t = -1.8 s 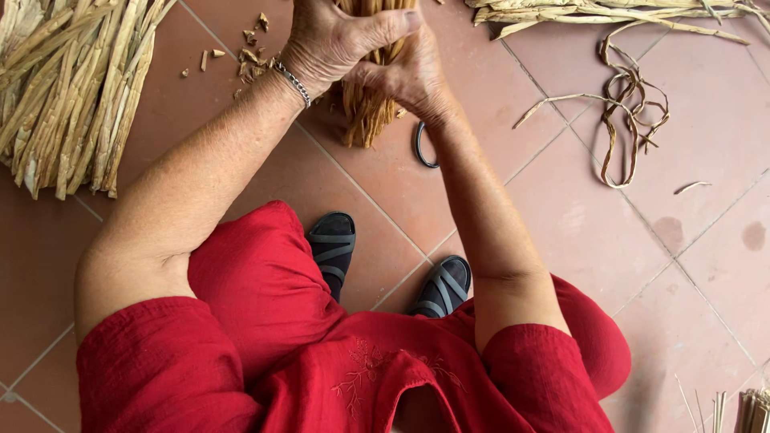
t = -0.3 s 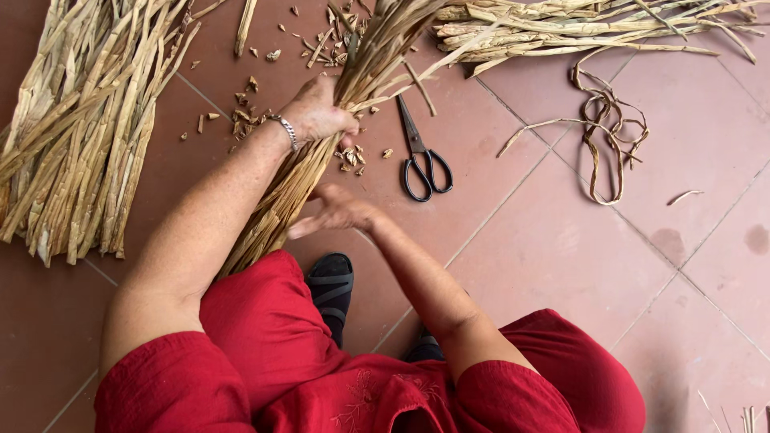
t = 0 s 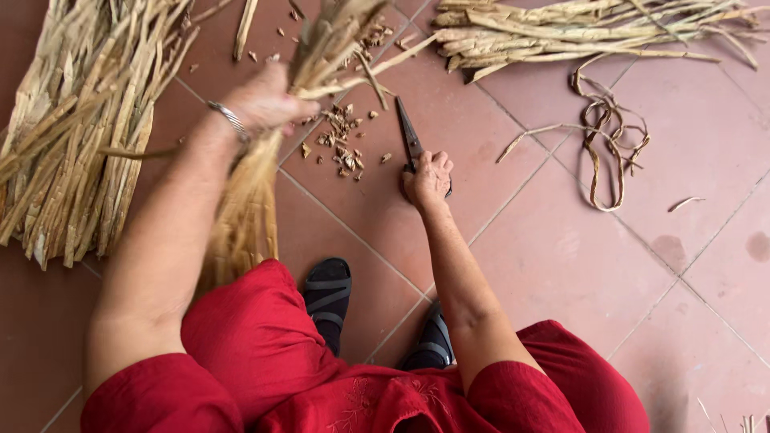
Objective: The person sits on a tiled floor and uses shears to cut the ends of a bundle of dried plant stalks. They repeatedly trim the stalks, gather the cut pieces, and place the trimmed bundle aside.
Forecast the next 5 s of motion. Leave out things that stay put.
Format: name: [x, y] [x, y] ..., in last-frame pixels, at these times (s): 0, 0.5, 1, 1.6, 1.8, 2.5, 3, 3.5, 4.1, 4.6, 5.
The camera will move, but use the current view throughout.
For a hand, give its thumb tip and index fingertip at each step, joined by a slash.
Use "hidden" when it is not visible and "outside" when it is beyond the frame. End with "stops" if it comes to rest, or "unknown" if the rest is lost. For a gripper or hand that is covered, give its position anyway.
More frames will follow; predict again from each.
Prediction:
small bundle of dried stalks: [274, 126] [244, 149] [263, 170] [268, 177] [269, 176] [274, 185] [267, 179] [255, 178] [257, 181] [259, 187] [229, 164]
black-handled shears: [416, 152] [414, 153] [399, 118] [386, 125] [397, 113] [359, 115] [422, 97] [397, 106] [395, 102] [389, 104] [423, 88]
left hand: [316, 111]/[310, 105] [274, 155]/[253, 135] [281, 167]/[273, 146] [285, 176]/[278, 149] [283, 175]/[273, 140] [293, 182]/[284, 157] [293, 170]/[279, 146] [281, 166]/[263, 133] [281, 165]/[262, 132] [285, 172]/[267, 142] [263, 150]/[247, 135]
right hand: [403, 175]/[419, 153] [412, 175]/[432, 162] [403, 149]/[429, 116] [386, 140]/[399, 131] [401, 131]/[412, 120] [365, 147]/[388, 108] [431, 115]/[415, 113] [397, 128]/[411, 105] [405, 123]/[401, 111] [398, 130]/[401, 113] [437, 111]/[416, 105]

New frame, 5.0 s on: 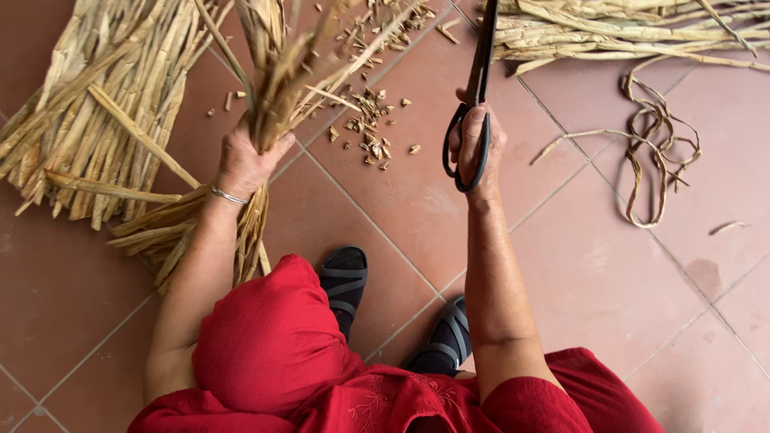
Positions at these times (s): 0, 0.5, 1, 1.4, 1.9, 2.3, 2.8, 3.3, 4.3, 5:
small bundle of dried stalks: [255, 147] [239, 152] [225, 154] [211, 160] [230, 170] [234, 170] [247, 157] [264, 167] [210, 164] [216, 152]
black-handled shears: [478, 87] [431, 94] [450, 90] [388, 121] [385, 101] [407, 97] [434, 81] [452, 83] [379, 131] [377, 135]
left hand: [291, 135]/[276, 117] [268, 143]/[268, 147] [250, 148]/[254, 148] [223, 157]/[240, 153] [248, 176]/[267, 173] [249, 176]/[267, 173] [272, 160]/[283, 161] [292, 174]/[298, 174] [222, 166]/[247, 161] [234, 153]/[259, 152]
right hand: [480, 109]/[456, 100] [449, 109]/[425, 87] [461, 99]/[428, 102] [433, 123]/[367, 144] [421, 116]/[368, 102] [418, 114]/[390, 108] [440, 107]/[432, 78] [443, 113]/[467, 66] [422, 125]/[377, 161] [382, 152]/[377, 145]

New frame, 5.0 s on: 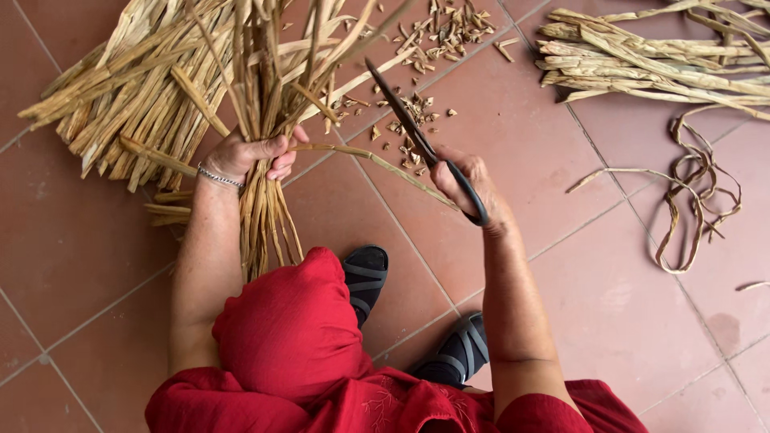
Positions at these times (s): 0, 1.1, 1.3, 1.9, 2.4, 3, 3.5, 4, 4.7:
small bundle of dried stalks: [262, 138] [275, 112] [285, 118] [307, 135] [312, 136] [314, 139] [320, 145] stops
black-handled shears: [423, 144] [419, 136] [407, 123] [416, 132] [403, 130] [394, 141] [396, 138] [393, 147] [426, 113]
left hand: [280, 142]/[303, 144] [303, 98]/[302, 105] [312, 110]/[315, 115] [341, 131]/[339, 133] [347, 138]/[344, 133] [346, 142]/[346, 131] [353, 155]/[359, 142] [350, 152]/[356, 136] [354, 155]/[358, 144]
right hand: [428, 162]/[420, 155] [414, 168]/[435, 129] [388, 166]/[424, 112] [414, 158]/[416, 131] [390, 163]/[415, 118] [383, 176]/[406, 133] [382, 170]/[407, 125] [384, 175]/[402, 142] [423, 141]/[427, 110]

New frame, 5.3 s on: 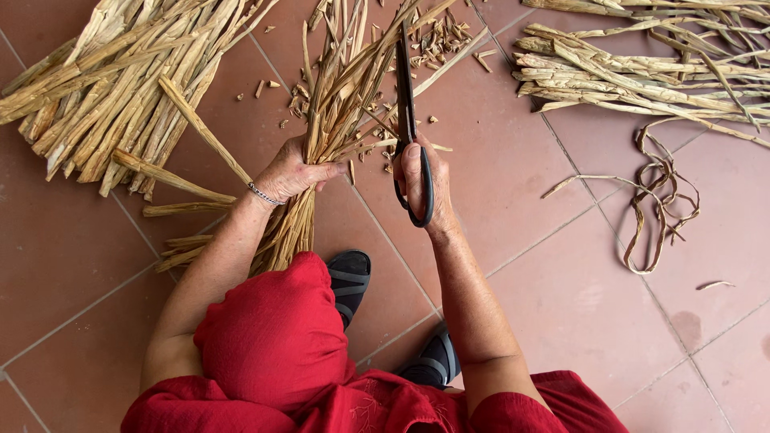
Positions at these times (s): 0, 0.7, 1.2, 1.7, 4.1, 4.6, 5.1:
black-handled shears: [405, 125] [395, 135] [408, 127] [529, 81] [485, 142] [474, 171] [473, 181]
left hand: [344, 167]/[341, 156] [346, 162]/[352, 153] [349, 166]/[346, 149] [340, 183]/[332, 175] unknown
right hand: [413, 145]/[399, 130] [417, 161]/[378, 127] [425, 143]/[393, 125] [538, 99]/[510, 92] [475, 161]/[494, 143] [462, 195]/[481, 167] [463, 206]/[482, 177]

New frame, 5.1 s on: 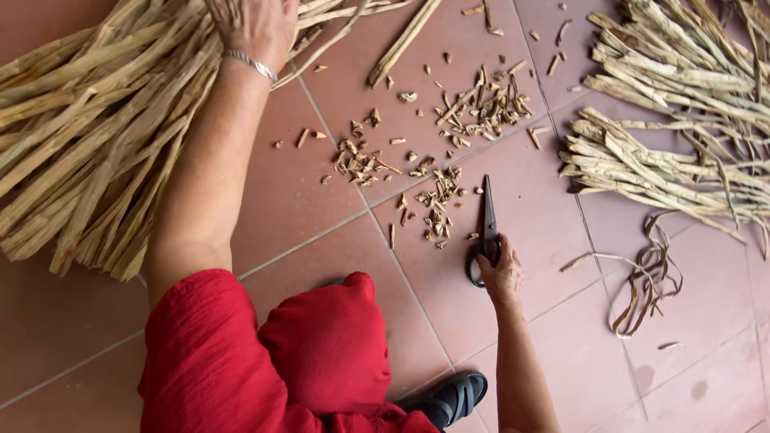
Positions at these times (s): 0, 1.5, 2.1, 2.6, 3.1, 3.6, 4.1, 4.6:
black-handled shears: [490, 233] [564, 307] [486, 269] [461, 242] [415, 187] [415, 188] [412, 197] [412, 197]
large bundle of dried stalks: [126, 126] [126, 126] [126, 126] [126, 126] [126, 126] [126, 126] [170, 124] [200, 123]
single dried stalk: [407, 38] [563, 266] [432, 251] hidden hidden hidden hidden hidden
right hand: [477, 256]/[499, 231] [534, 330]/[537, 277] [472, 275]/[459, 259] [444, 241]/[456, 239] [407, 203]/[427, 182] [415, 206]/[428, 198] [324, 202]/[331, 177] [260, 139]/[268, 132]

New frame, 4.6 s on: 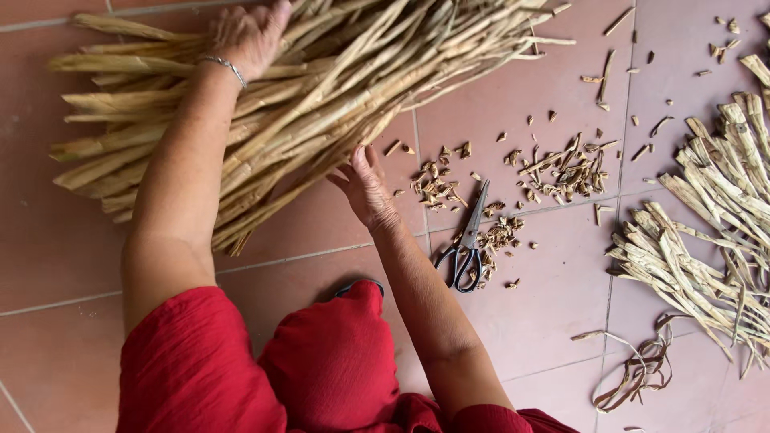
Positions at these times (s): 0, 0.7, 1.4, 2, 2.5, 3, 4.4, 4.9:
large bundle of dried stalks: [295, 102] [332, 188] [357, 178] [345, 195] [311, 170] [337, 180] [292, 152] [659, 363]
left hand: [293, 19]/[273, 32] [306, 198]/[328, 170] [315, 173]/[351, 66] [335, 226]/[342, 95] [302, 157]/[312, 120] [328, 183]/[340, 166] [287, 155]/[308, 76] [604, 298]/[669, 231]
right hand: [357, 144]/[350, 128] [335, 199]/[336, 178] [361, 185]/[381, 125] [352, 233]/[380, 144] [308, 172]/[326, 135] [337, 189]/[383, 169] [286, 207]/[370, 39] [579, 354]/[677, 187]

